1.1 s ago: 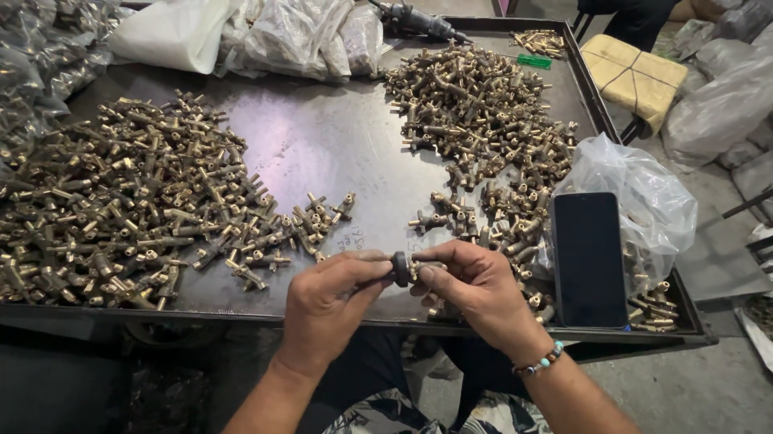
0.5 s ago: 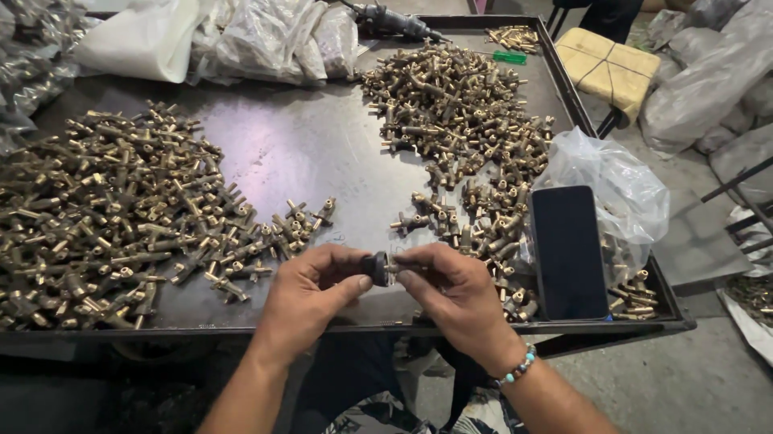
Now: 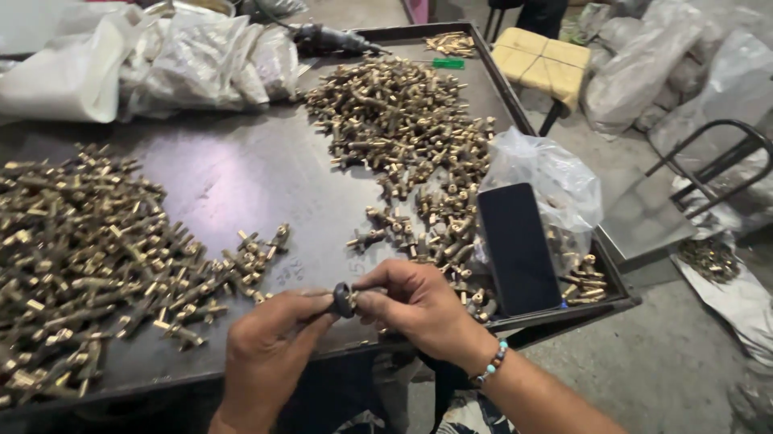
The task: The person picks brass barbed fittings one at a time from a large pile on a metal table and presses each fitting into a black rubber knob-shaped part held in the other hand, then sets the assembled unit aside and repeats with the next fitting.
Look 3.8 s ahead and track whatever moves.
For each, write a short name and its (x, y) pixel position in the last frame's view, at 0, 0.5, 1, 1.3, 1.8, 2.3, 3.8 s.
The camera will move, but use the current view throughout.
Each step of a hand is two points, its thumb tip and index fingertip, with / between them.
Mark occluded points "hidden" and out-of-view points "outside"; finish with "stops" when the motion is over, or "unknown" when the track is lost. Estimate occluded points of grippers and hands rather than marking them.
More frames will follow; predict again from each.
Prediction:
black rubber knob: (342, 300) (337, 298) (305, 273) (314, 282) (313, 279) (319, 288) (301, 279)
brass barbed fitting: (365, 297) (375, 292) (369, 213) (199, 216) stops
brass barbed fitting: (366, 239) (366, 239) (366, 242) (366, 244) (349, 273) (345, 287) (374, 243)
left hand: (328, 316)/(324, 302) (322, 314)/(325, 298) (299, 293)/(288, 284) (305, 298)/(292, 289) (303, 296)/(296, 281) (306, 304)/(299, 287) (302, 298)/(291, 292)
right hand: (364, 300)/(357, 295) (363, 306)/(361, 291) (380, 233)/(372, 209) (375, 246)/(364, 231) (358, 277)/(352, 254) (355, 288)/(347, 285) (379, 236)/(371, 255)

